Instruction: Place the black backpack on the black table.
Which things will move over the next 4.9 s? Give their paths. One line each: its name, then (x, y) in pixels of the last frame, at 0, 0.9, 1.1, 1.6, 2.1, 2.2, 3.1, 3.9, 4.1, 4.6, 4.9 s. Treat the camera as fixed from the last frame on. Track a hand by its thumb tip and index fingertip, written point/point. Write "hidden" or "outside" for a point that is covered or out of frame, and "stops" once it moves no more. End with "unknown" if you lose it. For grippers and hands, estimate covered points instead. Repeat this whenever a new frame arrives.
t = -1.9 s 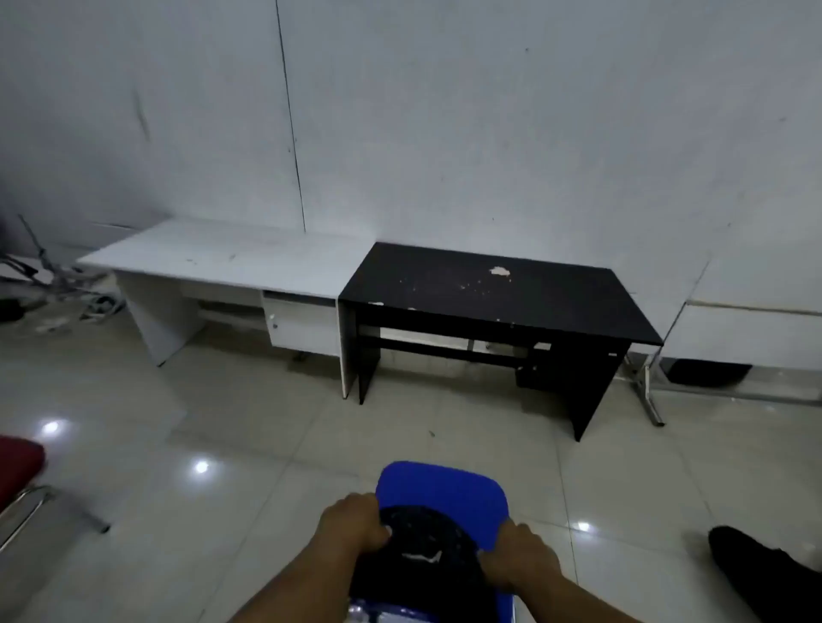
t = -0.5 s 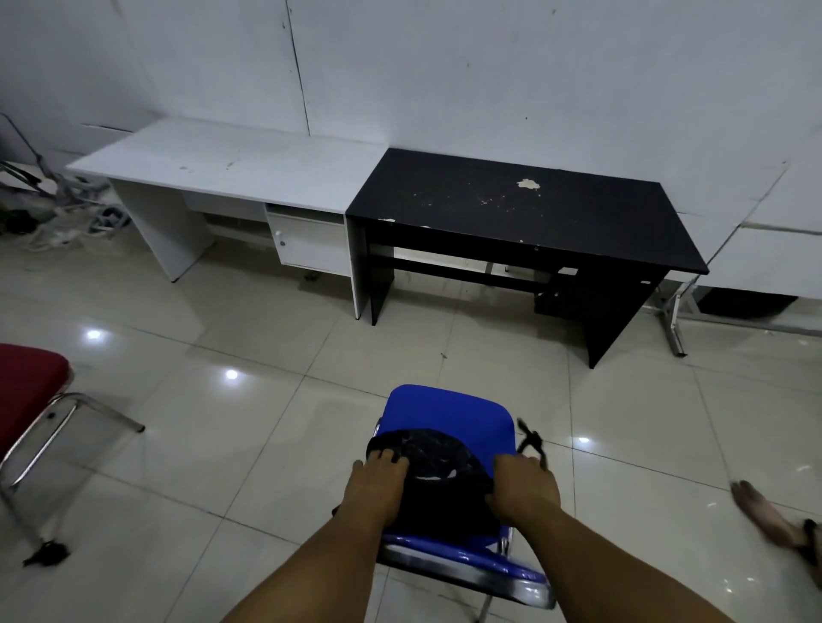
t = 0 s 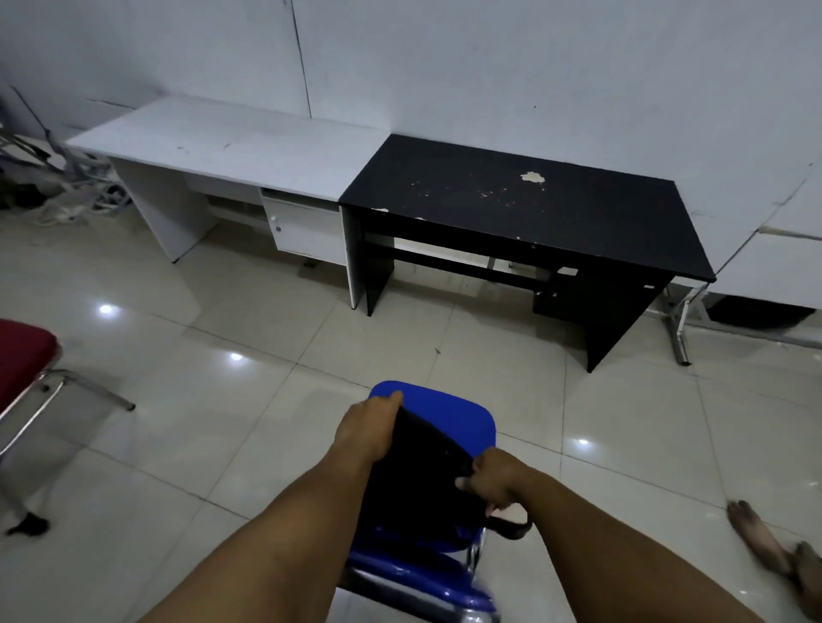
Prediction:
black camouflage Nike backpack: (419, 486) (483, 446) (503, 406) (556, 325) (623, 238) (629, 226) (662, 184) (649, 175) (643, 173) (636, 181) (637, 173)
left hand: (383, 425)/(395, 405) (506, 345)/(489, 334) (548, 307)/(542, 304) (571, 256)/(560, 228) (660, 131)/(665, 123) (664, 118)/(670, 106) (693, 79)/(700, 67) (674, 69)/(677, 53) (669, 64)/(668, 56) (661, 72)/(648, 70) (668, 78)/(656, 71)
right hand: (457, 483)/(478, 486) (486, 393)/(499, 347) (535, 340)/(540, 325) (647, 253)/(633, 247) (725, 142)/(736, 130) (731, 126)/(741, 119) (745, 89)/(749, 83) (714, 81)/(718, 79) (702, 78)/(708, 77) (691, 81)/(701, 81) (695, 74)/(702, 70)

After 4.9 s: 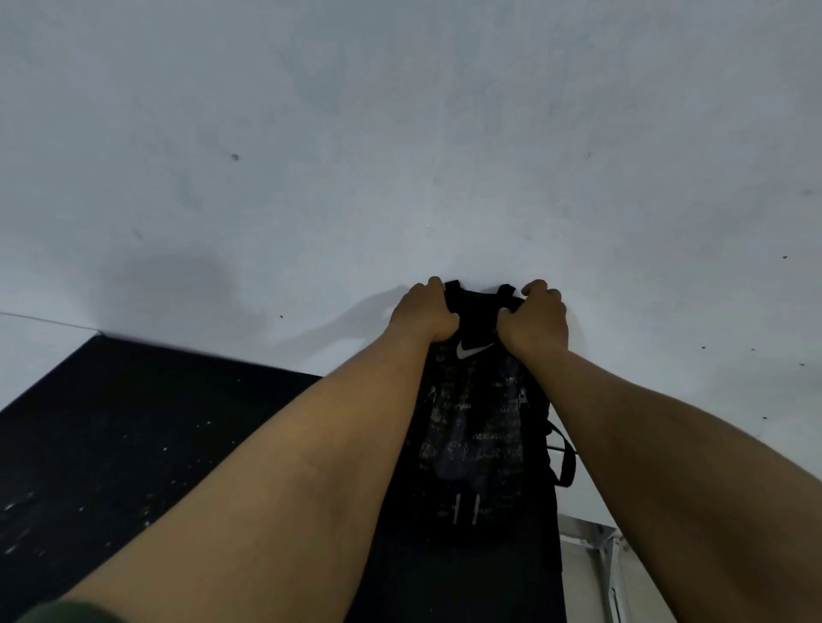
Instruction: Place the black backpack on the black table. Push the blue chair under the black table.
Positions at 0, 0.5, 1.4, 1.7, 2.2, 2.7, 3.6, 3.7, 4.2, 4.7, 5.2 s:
black camouflage Nike backpack: (475, 417) (470, 400) stops
left hand: (454, 317)/(439, 293) (423, 521)/(416, 522) outside outside outside unknown
right hand: (506, 311)/(522, 297) (435, 519)/(449, 525) outside outside outside unknown

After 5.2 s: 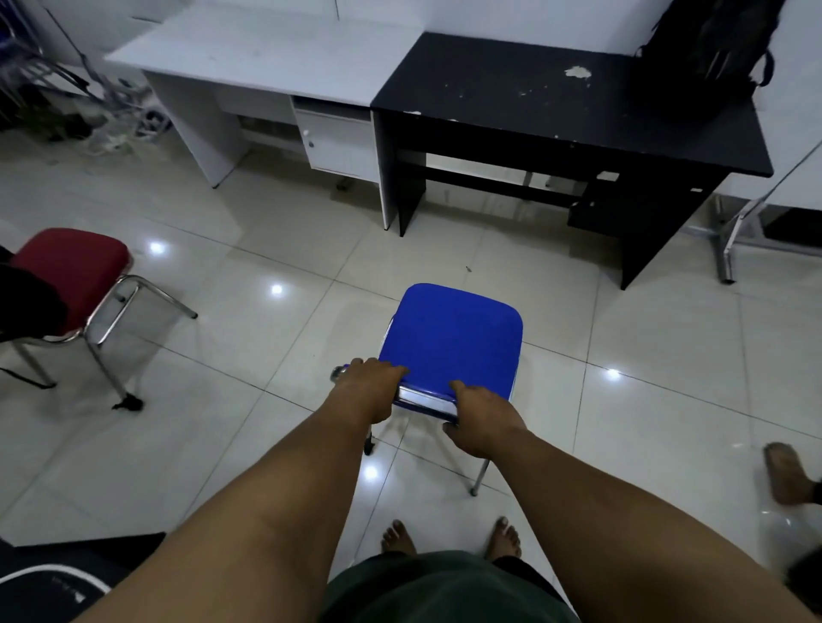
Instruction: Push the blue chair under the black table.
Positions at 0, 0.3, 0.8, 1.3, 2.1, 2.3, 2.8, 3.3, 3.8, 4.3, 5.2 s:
left hand: (380, 398)/(404, 367) (398, 403)/(412, 385) (406, 410)/(431, 389) (416, 390)/(436, 372) (429, 334)/(445, 320) (431, 315)/(448, 303) (438, 291)/(456, 281) (455, 267)/(465, 257) (457, 235)/(468, 229) (457, 195)/(469, 190) (464, 153)/(475, 148)
right hand: (444, 424)/(450, 388) (480, 421)/(458, 396) (501, 428)/(488, 412) (501, 406)/(486, 388) (503, 346)/(490, 333) (507, 330)/(493, 317) (510, 299)/(499, 286) (518, 274)/(507, 262) (518, 240)/(508, 230) (511, 202)/(503, 194) (514, 159)/(507, 153)

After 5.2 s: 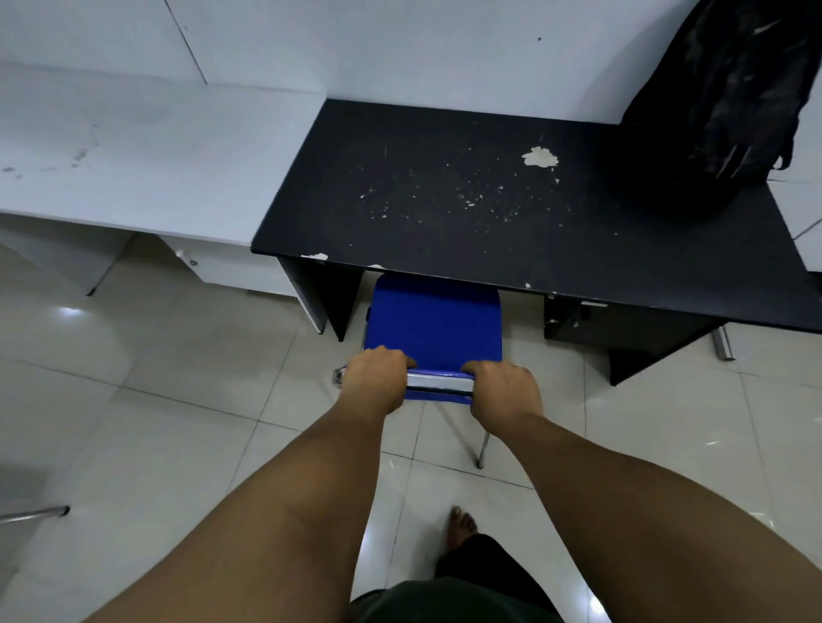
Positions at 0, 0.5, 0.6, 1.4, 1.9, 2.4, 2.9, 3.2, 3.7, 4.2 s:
blue chair with chrome frame: (434, 344) (434, 344) (434, 344) (434, 344) (442, 325) (440, 324) (443, 317) (442, 312) (439, 305) (439, 305)
left hand: (394, 383)/(411, 362) (407, 334)/(423, 316) (405, 325)/(422, 308) (370, 274)/(394, 261) (393, 272)/(408, 260) (392, 274)/(407, 260) (392, 277)/(408, 265) (386, 268)/(395, 263) (395, 256)/(393, 256) (412, 275)/(406, 268)
right hand: (477, 393)/(464, 378) (486, 341)/(473, 325) (483, 333)/(472, 318) (444, 299)/(436, 285) (464, 282)/(450, 271) (461, 288)/(451, 270) (464, 284)/(455, 273) (463, 276)/(463, 273) (461, 262)/(467, 257) (474, 281)/(476, 276)

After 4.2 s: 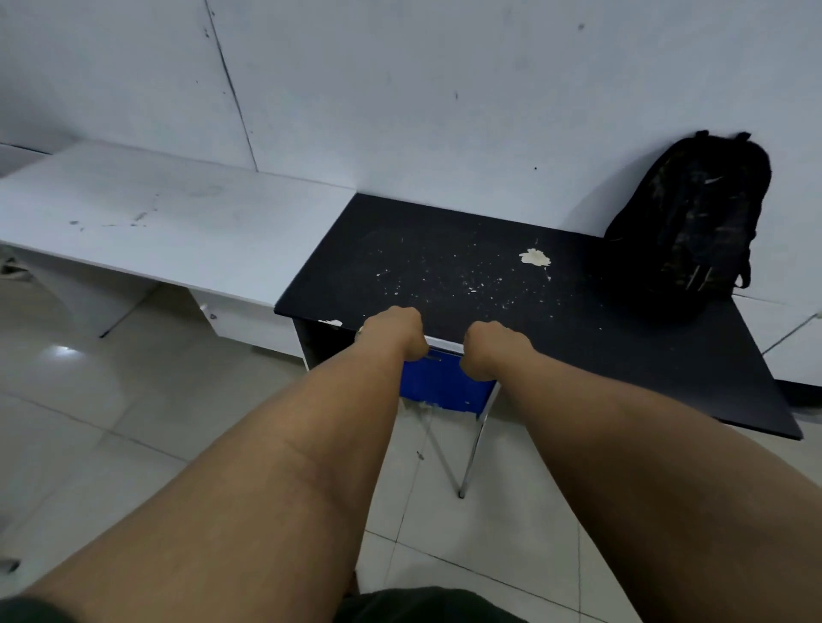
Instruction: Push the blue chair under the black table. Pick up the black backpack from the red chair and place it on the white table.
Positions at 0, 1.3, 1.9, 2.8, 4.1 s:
left hand: (419, 350)/(414, 344) outside outside outside outside
right hand: (472, 360)/(474, 356) (283, 589)/(295, 599) outside outside outside

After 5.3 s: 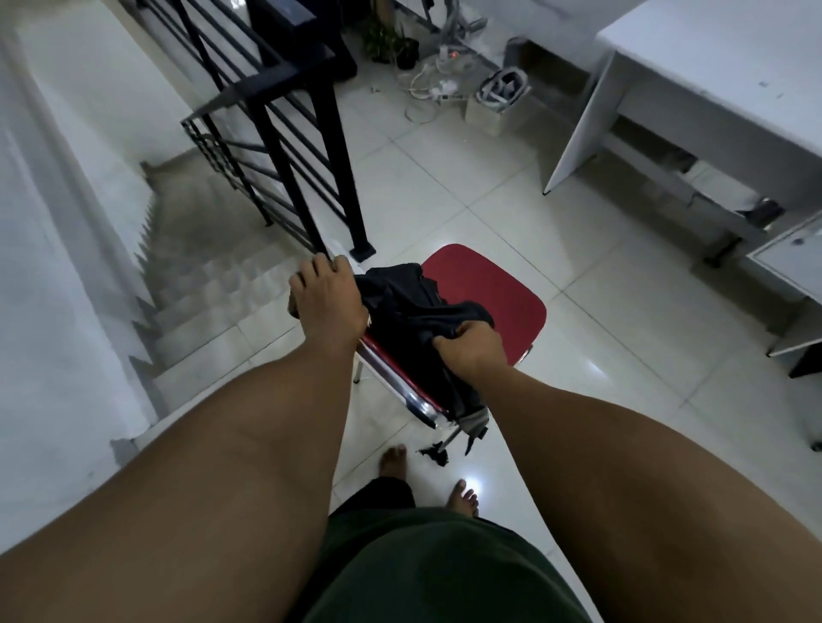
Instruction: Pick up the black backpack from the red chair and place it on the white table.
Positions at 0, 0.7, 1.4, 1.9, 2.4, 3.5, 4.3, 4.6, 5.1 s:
black backpack with small white diamond logo: (414, 328) (444, 342) (533, 357) (642, 367) (768, 374) outside outside outside outside
left hand: (350, 302)/(338, 272) (414, 268)/(436, 256) (572, 282)/(585, 269) (740, 289)/(719, 279) outside outside outside outside outside
right hand: (438, 340)/(454, 351) (485, 293)/(489, 326) (606, 320)/(619, 315) (732, 322)/(762, 291) outside outside outside outside outside

